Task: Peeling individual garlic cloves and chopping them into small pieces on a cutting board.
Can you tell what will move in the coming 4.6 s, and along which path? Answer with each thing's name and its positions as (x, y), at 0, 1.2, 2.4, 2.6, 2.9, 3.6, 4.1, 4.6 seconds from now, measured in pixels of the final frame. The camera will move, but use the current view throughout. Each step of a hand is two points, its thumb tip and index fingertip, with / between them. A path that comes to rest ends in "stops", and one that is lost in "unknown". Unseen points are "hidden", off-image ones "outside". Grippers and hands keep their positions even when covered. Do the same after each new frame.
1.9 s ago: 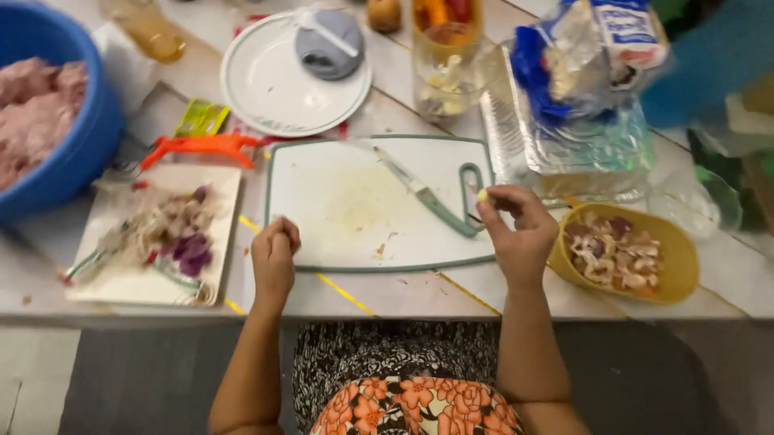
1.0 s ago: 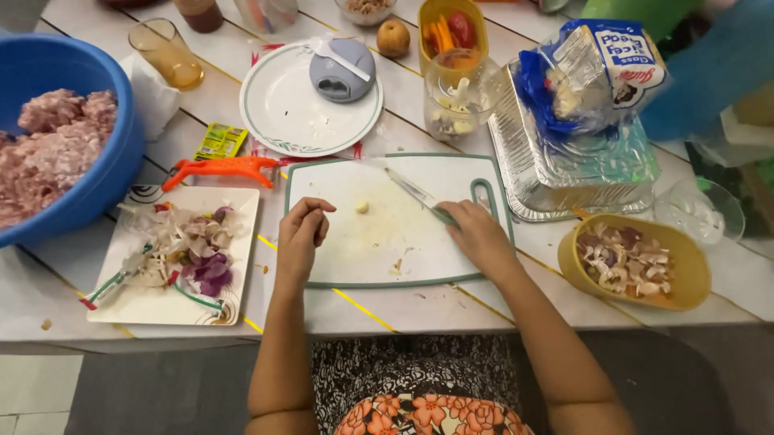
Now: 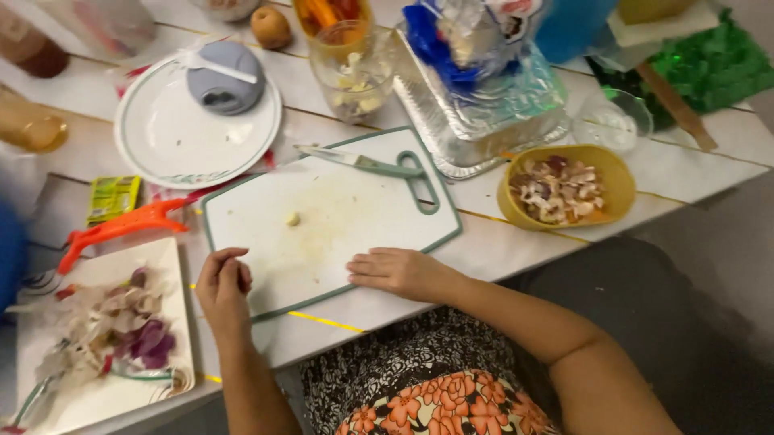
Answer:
right hand: (370, 282)/(349, 278) (369, 307)/(358, 295) (362, 327)/(343, 321) (369, 324)/(353, 318) (389, 311)/(374, 304) (482, 238)/(461, 221) (477, 236)/(467, 229) (476, 234)/(466, 225)

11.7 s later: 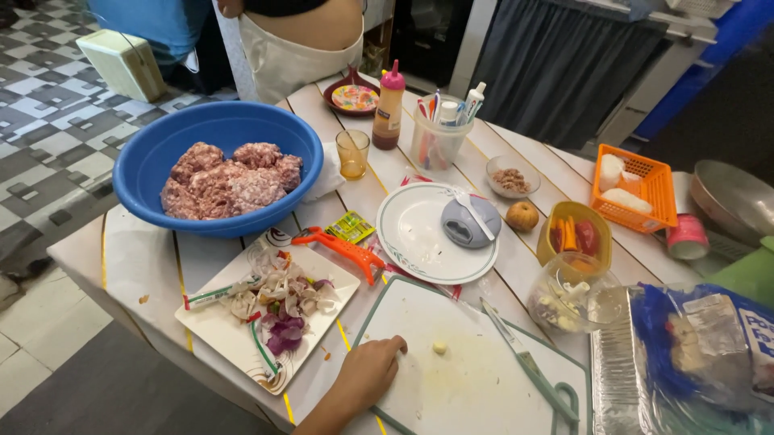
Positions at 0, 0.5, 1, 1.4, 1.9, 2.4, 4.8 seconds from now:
left hand: (390, 356)/(401, 352) (401, 359)/(400, 355) (399, 355)/(399, 349) (400, 363)/(406, 353) outside outside outside

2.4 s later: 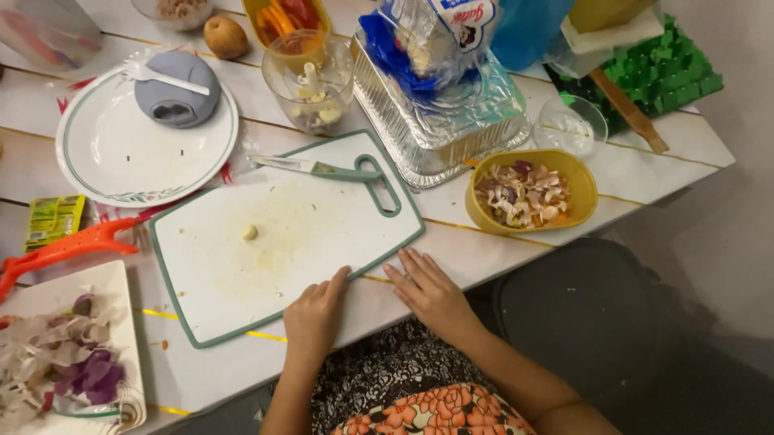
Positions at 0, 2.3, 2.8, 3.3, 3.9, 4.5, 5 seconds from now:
small garlic clove: hidden hidden hidden hidden (326, 301) (297, 285) (295, 290)
left hand: (328, 293)/(344, 270) (336, 299)/(340, 275) (337, 299)/(341, 275) (303, 284)/(307, 255) (317, 292)/(320, 259) (306, 293)/(301, 272) (302, 288)/(301, 276)

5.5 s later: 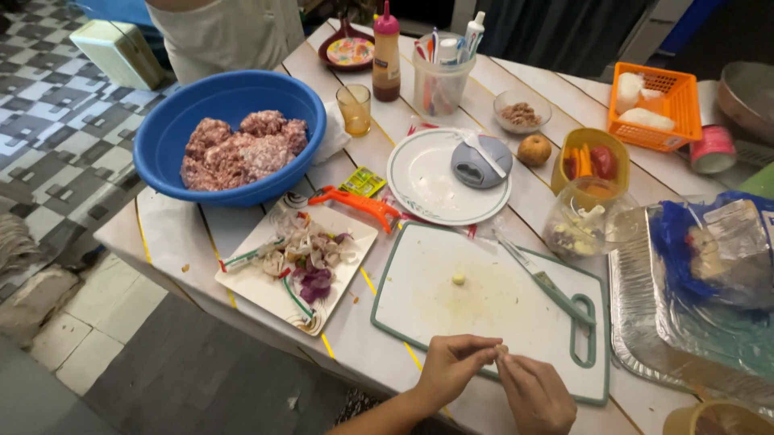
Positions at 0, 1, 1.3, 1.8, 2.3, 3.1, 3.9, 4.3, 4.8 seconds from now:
small garlic clove: (501, 350) (506, 351) (502, 344) (495, 333) (488, 323) (505, 327) (494, 333) (513, 331) (514, 327)
papery garlic skin: hidden hidden hidden hidden hidden hidden hidden (492, 323) (558, 312)
left hand: (495, 352)/(500, 342) (499, 363)/(502, 348) (498, 354)/(500, 346) (493, 327)/(497, 325) (477, 323)/(483, 321) (499, 327)/(504, 323) (492, 323)/(498, 323) (485, 315)/(489, 314) (544, 309)/(560, 303)
right hand: (494, 353)/(504, 356) (500, 358)/(513, 349) (495, 357)/(501, 345) (502, 333)/(500, 317) (498, 329)/(498, 314) (510, 330)/(515, 318) (494, 336)/(498, 320) (510, 329)/(519, 322) (611, 389)/(622, 375)

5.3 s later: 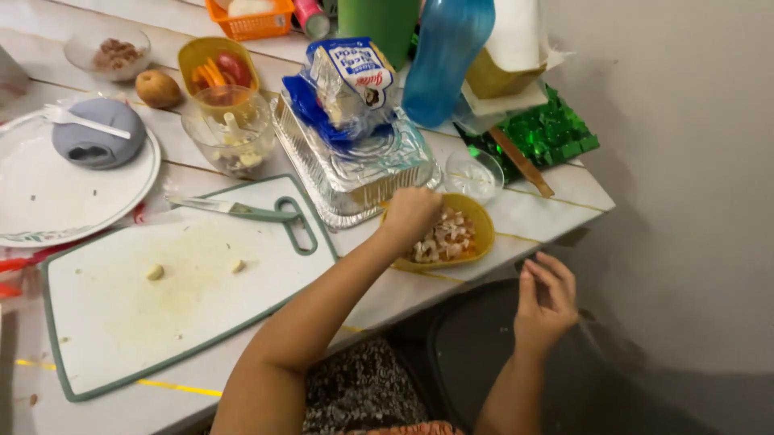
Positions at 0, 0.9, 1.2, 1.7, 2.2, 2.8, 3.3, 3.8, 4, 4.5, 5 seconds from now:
green-handled knife: (237, 209) (237, 209) (237, 209) (237, 209) (248, 221) (236, 304) (231, 301) (216, 304) (218, 303) (211, 301) (209, 305)
plump peeled garlic clove: (154, 272) (154, 272) (158, 279) (166, 292) (174, 306) (186, 299) (183, 297) stops
small garlic clove: (238, 266) (238, 266) (204, 274) (121, 278) stops
left hand: (427, 212)/(428, 217) (212, 295)/(222, 280) (157, 292)/(162, 286) (138, 316)/(118, 311) (170, 315)/(180, 292) (191, 306)/(185, 301) stops
right hand: (526, 272)/(528, 265) (279, 291)/(261, 287) (201, 280)/(194, 280) (114, 257)/(109, 231) (267, 235)/(246, 217) (251, 323)/(223, 303) (247, 322)/(216, 302) (231, 326)/(197, 303) (229, 325)/(197, 300) (229, 322)/(192, 301) (232, 327)/(194, 307)

